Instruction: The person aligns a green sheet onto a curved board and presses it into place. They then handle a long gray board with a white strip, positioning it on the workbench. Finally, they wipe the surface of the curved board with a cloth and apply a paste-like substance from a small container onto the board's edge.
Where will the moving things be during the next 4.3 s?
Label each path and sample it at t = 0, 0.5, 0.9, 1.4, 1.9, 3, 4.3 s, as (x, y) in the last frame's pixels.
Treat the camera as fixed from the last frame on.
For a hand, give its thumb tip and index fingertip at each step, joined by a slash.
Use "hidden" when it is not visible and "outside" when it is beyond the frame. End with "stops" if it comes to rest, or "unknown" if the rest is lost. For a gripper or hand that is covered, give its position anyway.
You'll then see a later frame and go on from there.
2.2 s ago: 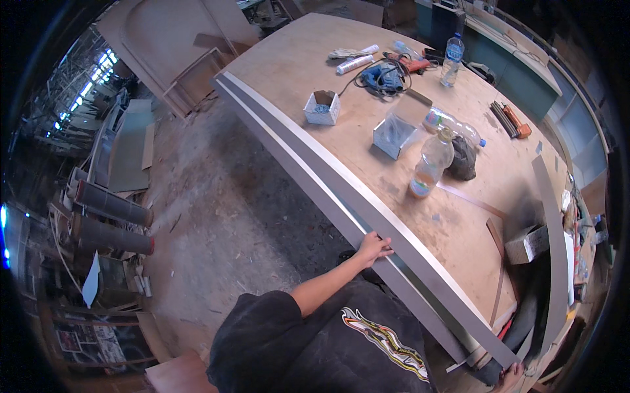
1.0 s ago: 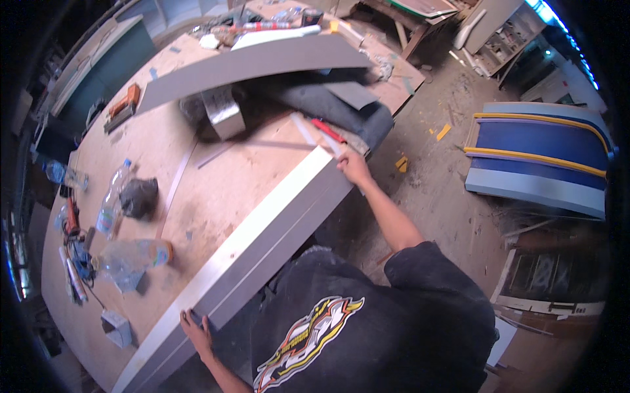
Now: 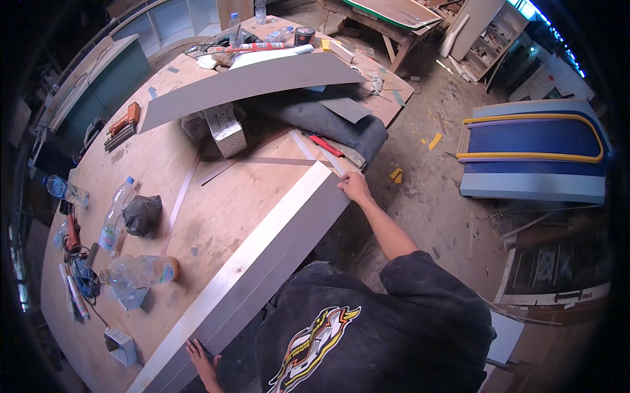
long gray board with white strip: (251, 263) (251, 264) (248, 271) (242, 281) (245, 281) (248, 279) (241, 292)
left hand: (221, 360)/(194, 339) (218, 359)/(196, 342) (218, 356)/(197, 344) (229, 350)/(203, 340) (270, 298)/(255, 280) unknown

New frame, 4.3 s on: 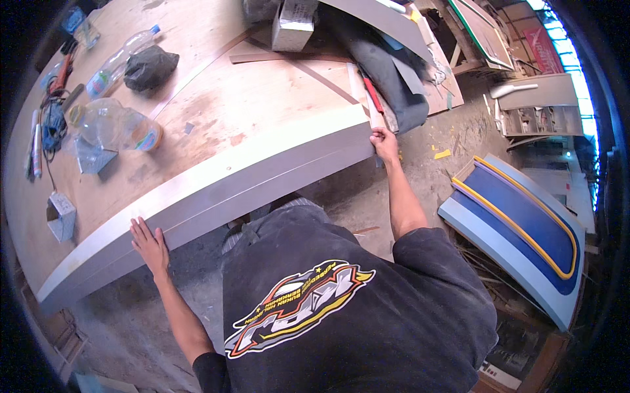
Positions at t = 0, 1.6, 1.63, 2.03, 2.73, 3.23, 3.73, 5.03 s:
long gray board with white strip: (217, 189) (170, 210) (168, 211) (168, 212) (211, 178) (78, 269) stops
wide gray laminate sheet: (389, 22) (389, 22) (389, 22) (389, 22) (389, 22) (389, 22) (389, 22) (408, 10)
left hand: (158, 229)/(140, 218) (175, 216)/(156, 207) (175, 216)/(155, 207) (171, 220)/(150, 211) (158, 222)/(140, 211) (291, 242)/(300, 226) (347, 224)/(354, 210) (308, 157)/(291, 136)
right hand: (373, 139)/(374, 131) (222, 213)/(207, 193) (215, 219)/(198, 198) (203, 231)/(187, 207) (281, 223)/(293, 199) outside (360, 374)/(319, 376) (477, 99)/(472, 90)

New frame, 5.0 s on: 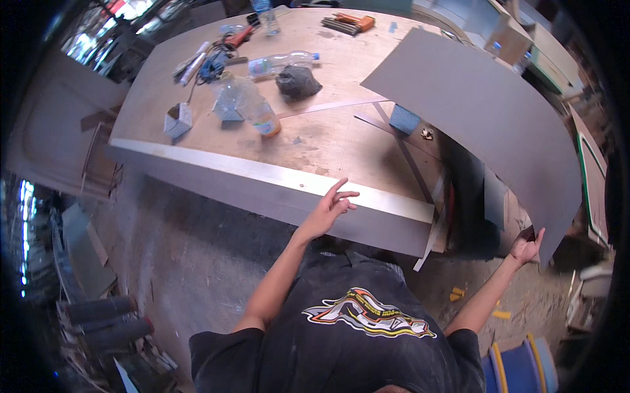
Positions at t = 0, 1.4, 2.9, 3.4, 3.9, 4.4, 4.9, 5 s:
wide gray laminate sheet: (497, 113) (339, 204) (339, 204) (339, 204) (339, 204) hidden hidden hidden
large plastic bottle with amber liquid: (251, 106) (251, 106) (548, 261) (531, 182) (526, 201) (526, 201) hidden hidden
left hand: (346, 198)/(347, 179) (221, 140)/(193, 134) (550, 264)/(551, 243) (534, 192)/(523, 175) (540, 244)/(540, 232) unknown
right hand: (542, 232)/(541, 221) (381, 278)/(371, 282) (497, 351)/(494, 346) (506, 331)/(502, 329) (526, 288)/(523, 286) (534, 288)/(532, 286) (562, 293)/(561, 291) (568, 293)/(566, 290)

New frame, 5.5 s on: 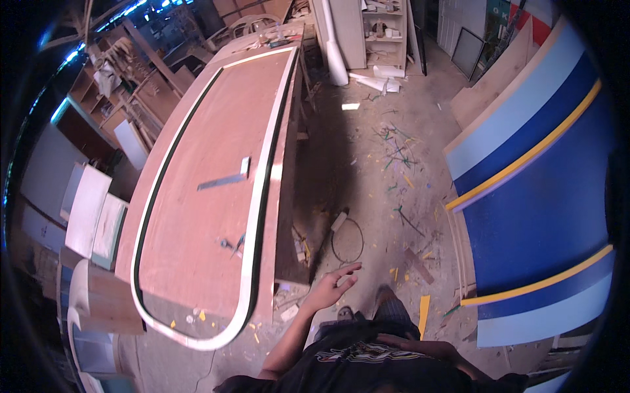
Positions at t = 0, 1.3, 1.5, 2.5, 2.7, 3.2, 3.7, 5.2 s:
stained white cloth rag: hidden hidden hidden (265, 43) (265, 43) (265, 43) (266, 49) (282, 74)
left hand: (357, 281)/(361, 267) (309, 77)/(300, 76) (310, 75)/(302, 78) (316, 49)/(309, 51) (313, 48)/(306, 50) (298, 44)/(295, 48) (310, 53)/(309, 58) (378, 82)/(382, 89)
right hand: (400, 343)/(386, 336) (419, 139)/(420, 140) (408, 128)/(411, 130) (364, 69)/(365, 72) (352, 62)/(353, 65) (291, 27)/(289, 30) (266, 47)/(261, 47) (287, 80)/(282, 82)

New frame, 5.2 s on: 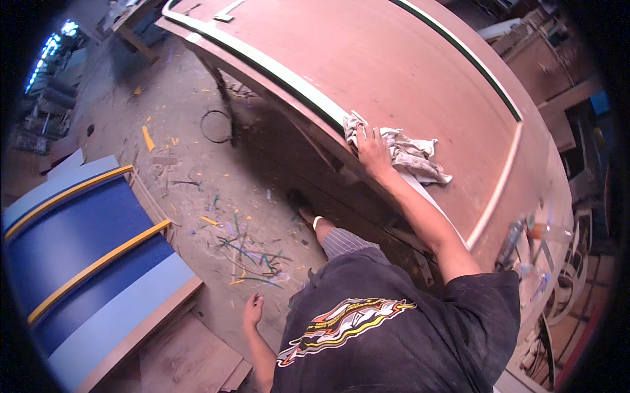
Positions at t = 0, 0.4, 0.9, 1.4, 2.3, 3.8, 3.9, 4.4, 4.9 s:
stained white cloth rag: (402, 153) (319, 82) (260, 44) (226, 27) (189, 13) outside outside outside (167, 1)
left hand: (262, 298)/(256, 293) (241, 275)/(240, 276) (227, 242)/(231, 246) (134, 154)/(136, 157) (133, 107)/(135, 112) (151, 32)/(150, 36) (152, 30)/(151, 34) (156, 35)/(155, 39) (158, 15)/(167, 12)
right hand: (364, 142)/(362, 127) (277, 74)/(277, 65) (224, 42)/(226, 36) (200, 30)/(202, 24) (175, 10)/(178, 7) outside outside outside outside

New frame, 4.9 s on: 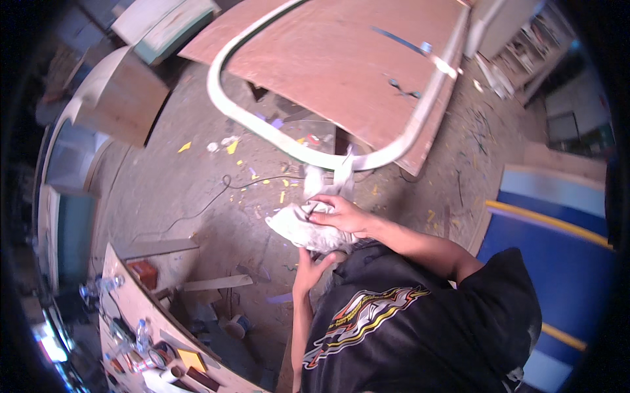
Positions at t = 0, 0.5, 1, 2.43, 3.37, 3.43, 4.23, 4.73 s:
curved white and green frame: (428, 103) (428, 103) (428, 103) (433, 53) (453, 28) (450, 29) (448, 12) (442, 31)
stained white cloth rag: (313, 218) (492, 128) (436, 217) (531, 78) (470, 56) (472, 58) (470, 38) (530, 23)
left hand: (329, 256)/(315, 237) (363, 230)/(355, 217) (415, 196)/(398, 181) (428, 99)/(419, 87) (453, 35)/(446, 26) (452, 37)/(445, 30) (461, 23)/(453, 16) (454, 39)/(447, 33)
right hand: (313, 215)/(308, 209) (500, 145)/(507, 132) (439, 198)/(434, 194) (517, 56)/(518, 56) (474, 61)/(469, 60) (475, 59)/(470, 60) (464, 32)/(459, 31) (517, 19)/(521, 24)

